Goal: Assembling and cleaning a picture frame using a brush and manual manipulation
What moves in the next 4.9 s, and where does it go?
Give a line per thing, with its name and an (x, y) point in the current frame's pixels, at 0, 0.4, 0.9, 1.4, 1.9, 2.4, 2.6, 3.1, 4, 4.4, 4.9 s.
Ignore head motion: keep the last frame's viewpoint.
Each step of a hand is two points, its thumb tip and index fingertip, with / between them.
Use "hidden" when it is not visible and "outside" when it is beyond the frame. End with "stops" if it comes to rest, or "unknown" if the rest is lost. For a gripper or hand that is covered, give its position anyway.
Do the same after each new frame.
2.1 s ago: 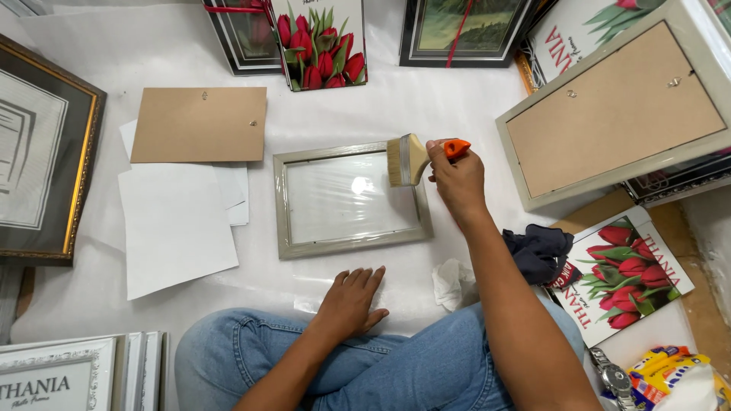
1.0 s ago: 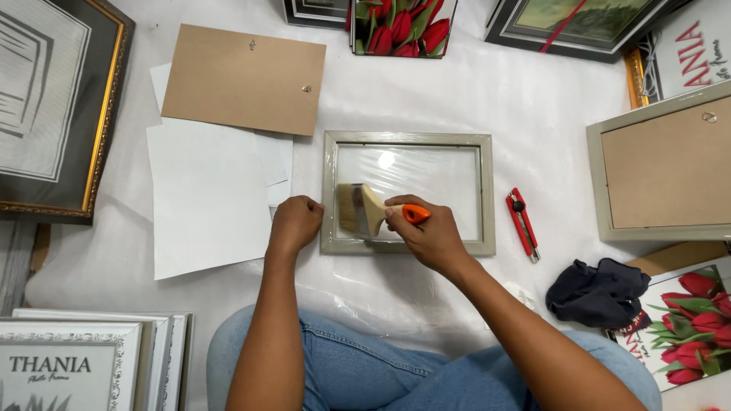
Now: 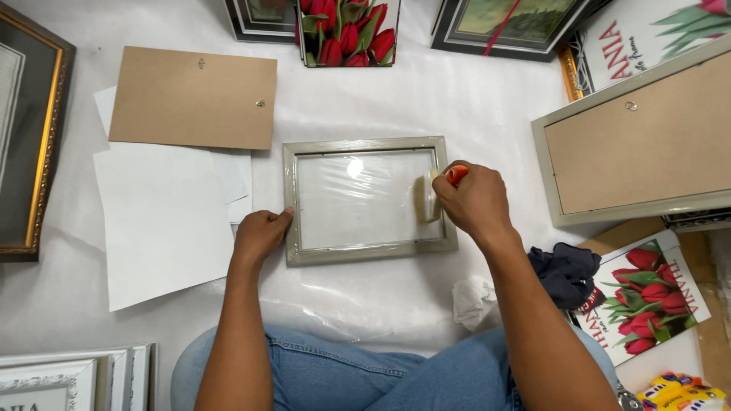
paintbrush with orange-tipped wooden handle: (435, 193) (450, 190) (365, 204) (376, 201) (333, 176) (433, 170) (449, 148) (453, 196) (391, 202) (328, 220) (387, 162)
right hand: (445, 185)/(442, 188) (459, 187)/(454, 189) (370, 212)/(370, 210) (385, 193)/(383, 195) (341, 175)/(339, 172) (441, 173)/(440, 166) (452, 160)/(453, 154) (460, 196)/(463, 197) (390, 204)/(392, 203) (336, 216)/(335, 217) (402, 149)/(408, 156)

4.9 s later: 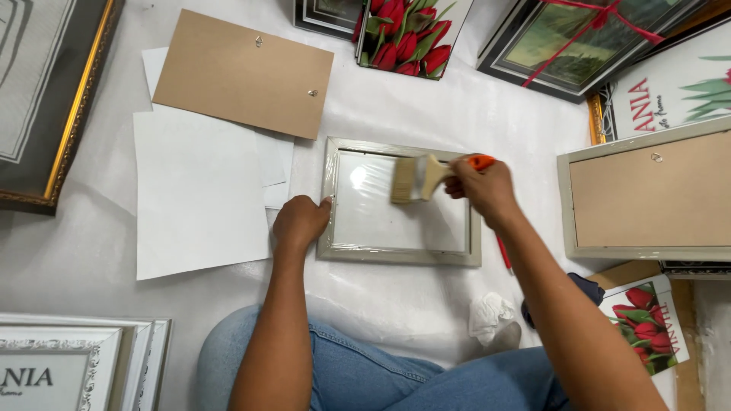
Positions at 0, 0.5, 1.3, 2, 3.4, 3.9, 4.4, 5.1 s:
paintbrush with orange-tipped wooden handle: (435, 174) (425, 175) (493, 205) (415, 212) (337, 204) (424, 205) (319, 181) (382, 172)
left hand: (325, 204)/(316, 222) (332, 203)/(315, 216) (333, 201)/(313, 214) (420, 226)/(402, 186) (351, 213)/(337, 205) (435, 215)/(423, 220) (331, 194)/(317, 192) (395, 184)/(378, 190)
right hand: (455, 164)/(456, 172) (427, 172)/(427, 172) (503, 203)/(503, 204) (416, 230)/(415, 207) (580, 171)/(557, 174) (571, 167)/(548, 172) (577, 167)/(551, 172) (576, 163)/(550, 168)

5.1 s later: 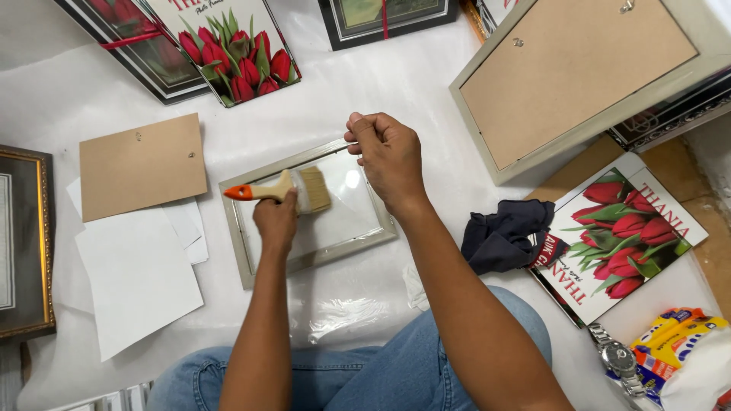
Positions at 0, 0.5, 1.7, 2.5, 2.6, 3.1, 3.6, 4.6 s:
paintbrush with orange-tipped wooden handle: (283, 190) (281, 174) (228, 236) (350, 203) (342, 199) (244, 196) (280, 184) (452, 172)
left hand: (297, 195)/(292, 205) (294, 179)/(294, 198) (239, 241)/(227, 234) (356, 218)/(349, 215) (354, 205)/(347, 217) (251, 211)/(249, 216) (288, 192)/(283, 203) (419, 175)/(407, 172)
right hand: (356, 117)/(346, 131) (358, 112)/(347, 127) (356, 113)/(346, 128) (356, 115)/(347, 127) (358, 114)/(348, 127) (360, 106)/(349, 120) (366, 105)/(353, 117) (391, 102)/(380, 115)

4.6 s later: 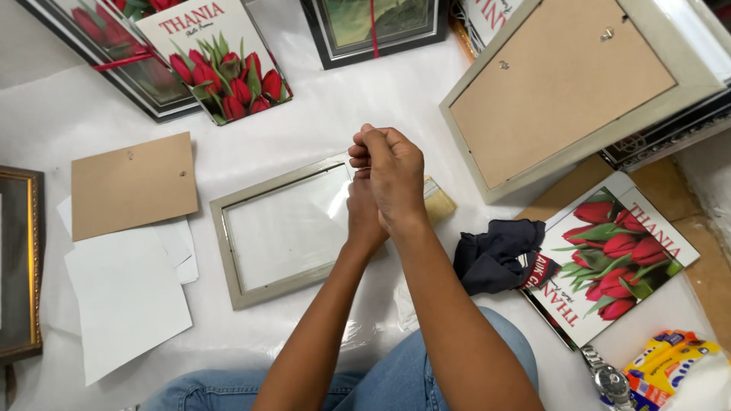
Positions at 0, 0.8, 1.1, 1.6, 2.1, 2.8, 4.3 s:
paintbrush with orange-tipped wooden handle: (428, 196) (396, 186) stops
left hand: (403, 195)/(392, 192) (213, 297)/(165, 296) (207, 299)/(176, 292) (202, 295)/(185, 290) (235, 283)/(217, 261) (243, 255)/(241, 231) outside
right hand: (365, 130)/(355, 143) (319, 177)/(318, 183) (314, 180)/(315, 187) (311, 195)/(311, 197) (364, 198)/(368, 195) (277, 282)/(274, 235) (261, 265)/(267, 233)

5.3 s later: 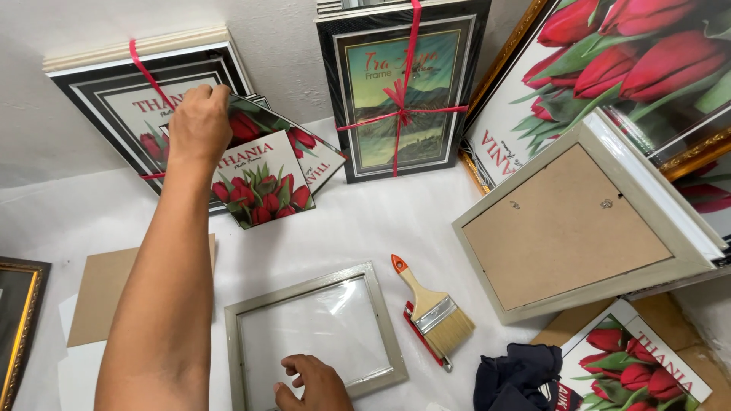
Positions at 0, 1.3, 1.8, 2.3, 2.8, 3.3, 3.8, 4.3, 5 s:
tulip print insert with beige back: (258, 121) (293, 387) (294, 355) (304, 347) (307, 349) (311, 349) (309, 356) stops
stack of tulip print cards: (263, 177) (242, 209) stops
left hand: (212, 103)/(221, 95) (188, 389)/(195, 383) (227, 379)/(207, 359) (247, 383)/(242, 375) (241, 385)/(234, 387) (249, 384)/(236, 386) (246, 389)/(232, 400) stops
right hand: (281, 392)/(283, 368) (391, 302)/(372, 302) (372, 334)/(376, 311) (379, 343)/(383, 309) (381, 344)/(396, 315) (387, 346)/(409, 326) (382, 355)/(408, 336) stops

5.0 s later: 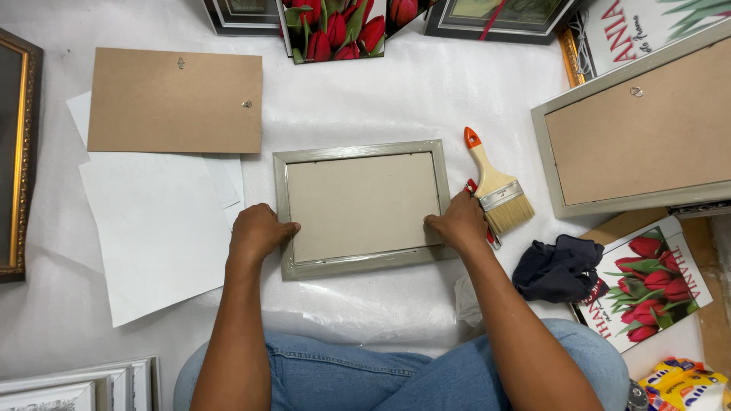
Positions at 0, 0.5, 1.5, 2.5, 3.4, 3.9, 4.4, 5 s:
clear plastic sheet: (345, 314) (354, 328) (402, 232) (369, 208) (368, 221) stops
left hand: (293, 231)/(279, 238) (394, 351)/(390, 322) (353, 175)/(351, 167) (371, 250)/(343, 208) (330, 266)/(289, 237) (329, 260)/(290, 234) (326, 257)/(289, 236) (365, 263)/(336, 213)
right hand: (430, 217)/(457, 203) (430, 205)/(453, 188) (450, 185)/(457, 177) (404, 230)/(409, 202) (418, 248)/(449, 196) (419, 242)/(450, 194) (411, 235)/(431, 191) (395, 246)/(409, 203)

